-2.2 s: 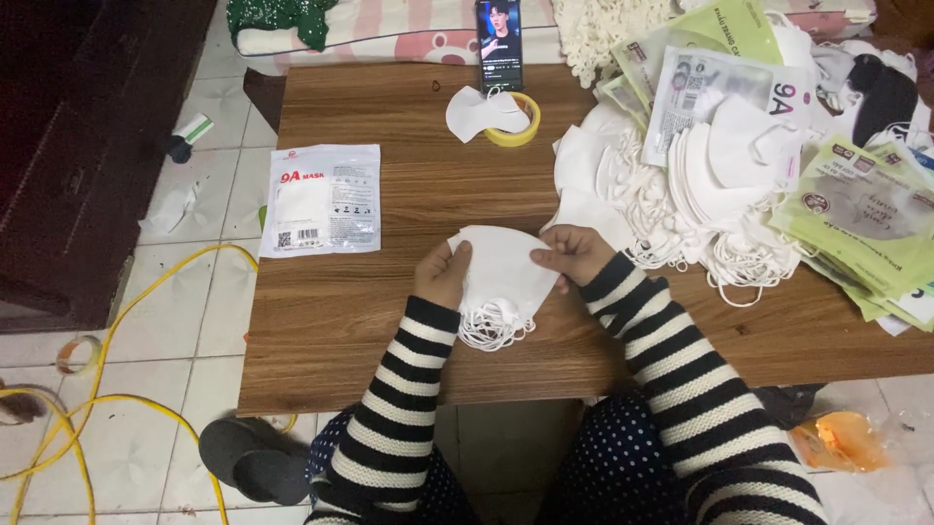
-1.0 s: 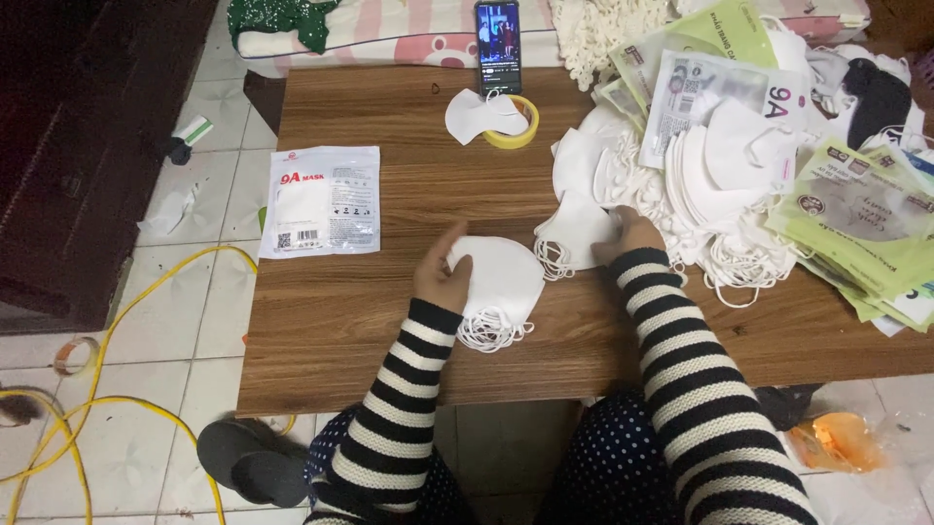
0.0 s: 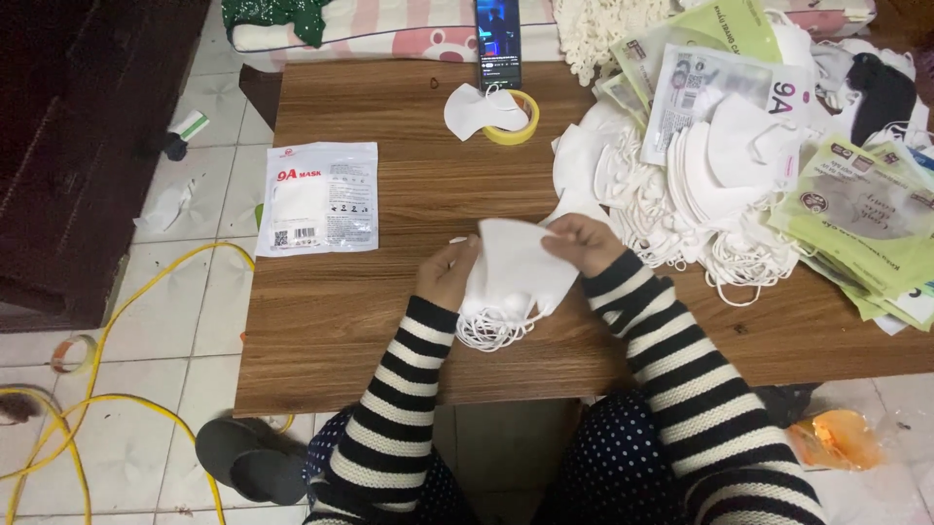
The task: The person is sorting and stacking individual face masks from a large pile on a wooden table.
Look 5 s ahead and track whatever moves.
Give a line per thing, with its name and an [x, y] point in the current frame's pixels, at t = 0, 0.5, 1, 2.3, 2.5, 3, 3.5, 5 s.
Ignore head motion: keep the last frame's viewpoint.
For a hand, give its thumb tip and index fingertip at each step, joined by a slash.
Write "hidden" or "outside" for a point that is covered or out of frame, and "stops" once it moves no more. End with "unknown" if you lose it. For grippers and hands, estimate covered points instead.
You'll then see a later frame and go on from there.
stack of white face masks: [489, 295] [498, 286] [499, 287] [494, 278] [501, 274] stops
white face mask: hidden [570, 227] [575, 226] [513, 274] [510, 273] hidden hidden hidden
white face mask: hidden hidden hidden [579, 214] [579, 214] [571, 230] [568, 232] [510, 269]
left hand: [485, 239]/[485, 242] [469, 257]/[473, 262] [470, 252]/[468, 255] [472, 242]/[478, 240] [475, 240]/[481, 237] [451, 243]/[460, 239] [456, 239]/[465, 236] [478, 243]/[480, 236]
right hand: [541, 242]/[544, 231] [582, 227]/[598, 214] [582, 245]/[606, 208] [522, 252]/[525, 242] [520, 251]/[521, 244] [585, 230]/[602, 213] [583, 242]/[601, 226] [519, 243]/[520, 245]

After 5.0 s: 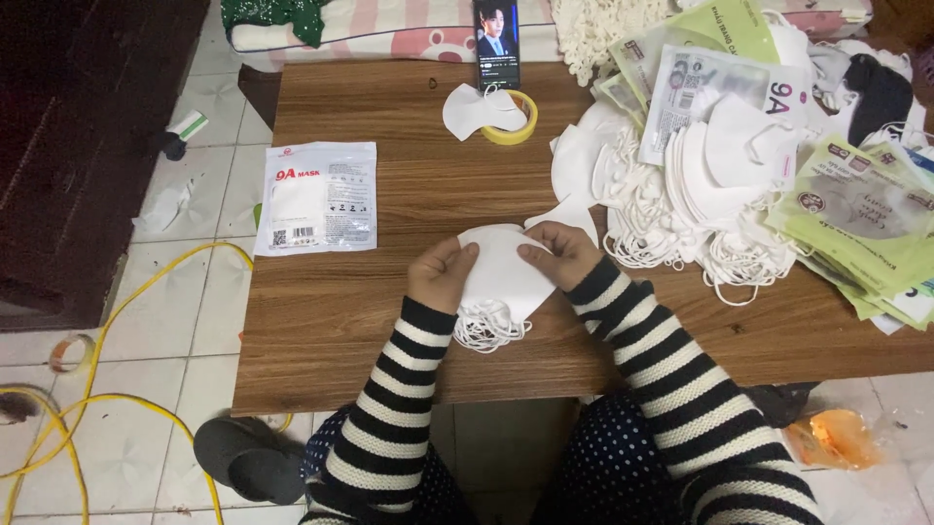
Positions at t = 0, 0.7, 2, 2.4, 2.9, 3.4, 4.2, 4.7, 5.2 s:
stack of white face masks: [499, 271] [498, 268] [487, 268] [503, 270] [445, 235] [427, 232] [442, 239] [452, 245] [456, 248]
bundle of white masks with tangled loops: hidden hidden hidden hidden [493, 301] [483, 307] [599, 202] [606, 206] [606, 206]
white face mask: [569, 216] [565, 232] [517, 265] [509, 270] hidden hidden hidden hidden hidden
white face mask: hidden hidden hidden hidden hidden hidden hidden [608, 194] [534, 247]
left hand: [476, 244]/[478, 237] [463, 240]/[467, 234] [462, 238]/[466, 234] [473, 242]/[477, 235] [404, 223]/[403, 213] [378, 219]/[376, 211] [394, 221]/[396, 214] [408, 223]/[411, 219] [424, 229]/[427, 225]
right hand: [518, 244]/[518, 246] [574, 244]/[599, 219] [528, 246]/[535, 245] [518, 251]/[521, 250] [510, 256]/[525, 233] [483, 299]/[498, 260] [620, 218]/[653, 182] [622, 211]/[631, 188] [557, 233]/[560, 223]

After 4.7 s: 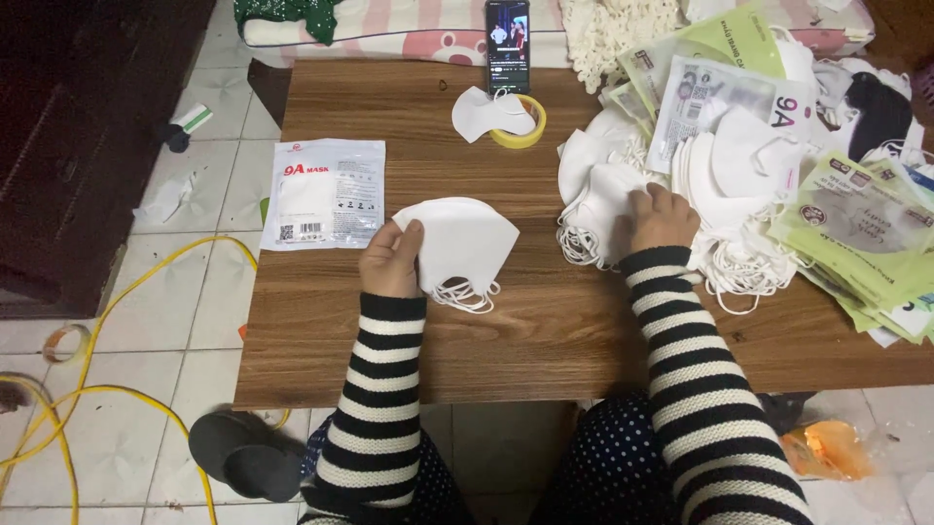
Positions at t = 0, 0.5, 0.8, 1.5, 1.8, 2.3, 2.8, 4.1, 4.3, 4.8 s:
stack of white face masks: [460, 245] [462, 248] [494, 271] [507, 272] [506, 276] [500, 270] stops
white face mask: [613, 201] [541, 250] [507, 274] hidden hidden hidden hidden hidden hidden hidden
white face mask: hidden hidden hidden hidden hidden [614, 201] [614, 202] [502, 277] [500, 279] hidden
left hand: [417, 222]/[420, 218] [432, 229]/[435, 224] [465, 238]/[467, 232] [488, 250]/[477, 209] [495, 257]/[502, 242] [484, 251]/[489, 237] [483, 252]/[489, 239] [487, 244]/[490, 245] [492, 245]/[491, 248] [477, 243]/[482, 244]
right hand: [625, 218]/[635, 195] [564, 237]/[568, 227] [518, 255]/[524, 247] [519, 249]/[524, 246] [520, 248]/[524, 242] [599, 239]/[633, 191] [610, 234]/[646, 192] [511, 276]/[507, 235] [511, 281]/[505, 241] [590, 234]/[595, 202]

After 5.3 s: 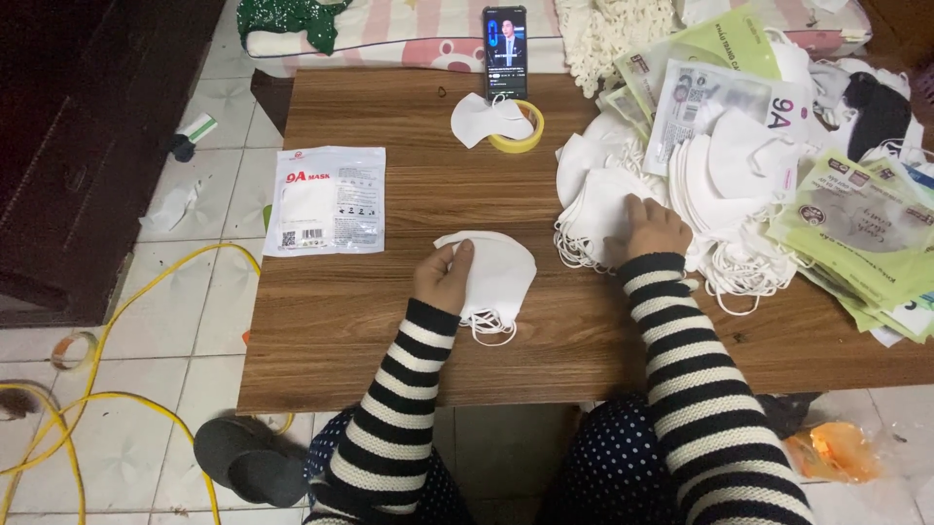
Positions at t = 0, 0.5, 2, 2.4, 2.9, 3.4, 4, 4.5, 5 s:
white face mask: [610, 204] [609, 205] [508, 279] [506, 280] hidden hidden hidden hidden hidden
right hand: [631, 232]/[628, 197] [624, 232]/[628, 196] [519, 258]/[522, 254] [518, 257]/[518, 254] [595, 228]/[607, 197] [616, 239]/[634, 195] [638, 228]/[627, 196] [614, 221]/[620, 208] [623, 232]/[628, 202]

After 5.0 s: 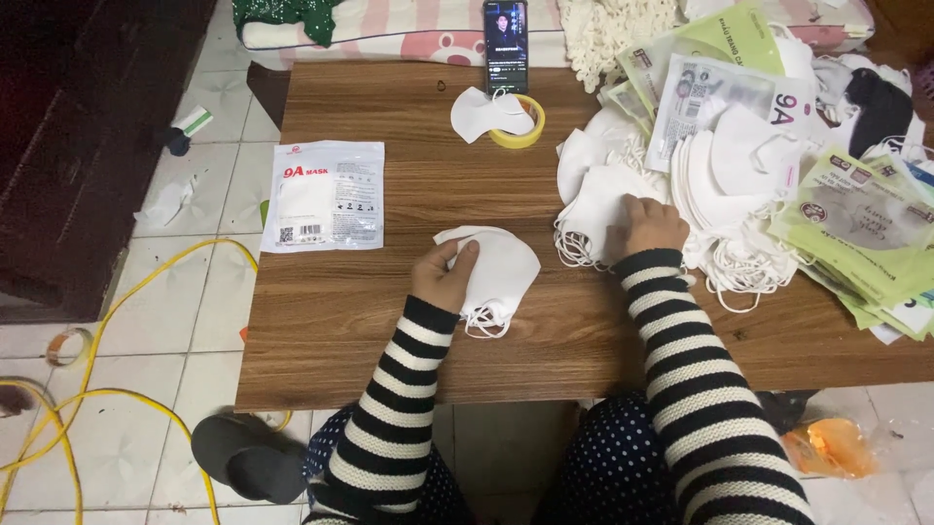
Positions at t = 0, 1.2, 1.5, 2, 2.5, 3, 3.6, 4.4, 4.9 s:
white face mask: [607, 201] [523, 261] [506, 270] hidden hidden hidden hidden hidden hidden
white face mask: hidden hidden hidden hidden [609, 201] [609, 202] [606, 204] [521, 255] [509, 267]
right hand: [622, 228]/[628, 198] [536, 248]/[540, 248] [516, 258]/[521, 257] [612, 234]/[633, 199] [638, 230]/[631, 198] [625, 233]/[635, 202] [635, 224]/[628, 194] [543, 243]/[545, 241] [523, 256]/[526, 254]

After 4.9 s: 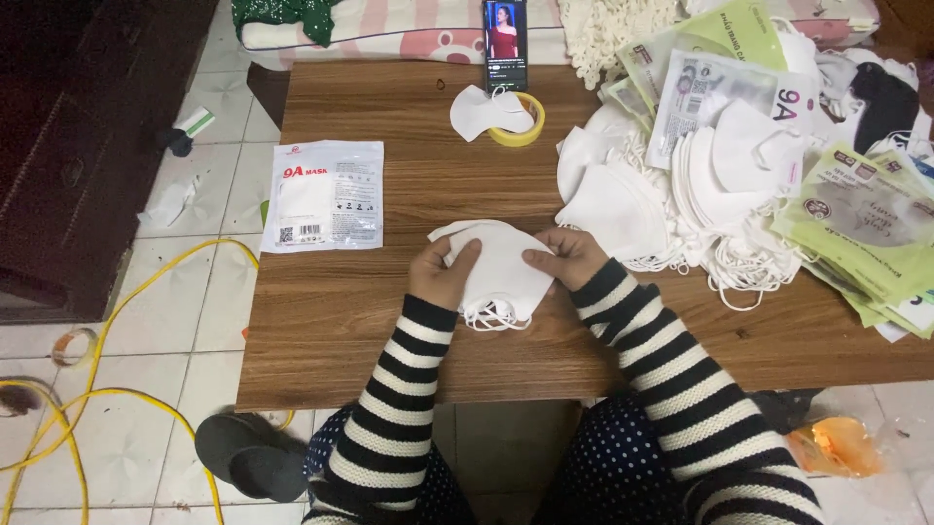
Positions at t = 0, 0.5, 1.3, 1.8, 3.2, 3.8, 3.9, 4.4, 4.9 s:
stack of white face masks: [499, 268] [502, 270] [501, 269] [504, 270] [509, 282] [514, 292] [510, 291] [504, 285] [495, 281]
white face mask: hidden hidden [607, 200] [607, 203] [513, 279] hidden hidden hidden hidden
white face mask: hidden hidden hidden hidden hidden [609, 202] [608, 200] [602, 205] [550, 225]
left hand: [478, 240]/[476, 233] [473, 244]/[458, 206] [482, 253]/[483, 234] [486, 255]/[487, 236] [494, 251]/[496, 251] [505, 260]/[507, 263] [498, 259]/[502, 261] [475, 246]/[476, 240] [463, 246]/[476, 256]
right hand: [521, 255]/[524, 253] [507, 266]/[516, 237] [611, 237]/[624, 197] [609, 236]/[635, 193] [553, 228]/[562, 215] [616, 235]/[643, 191] [613, 235]/[646, 192] [624, 220]/[637, 193] [573, 212]/[578, 205]

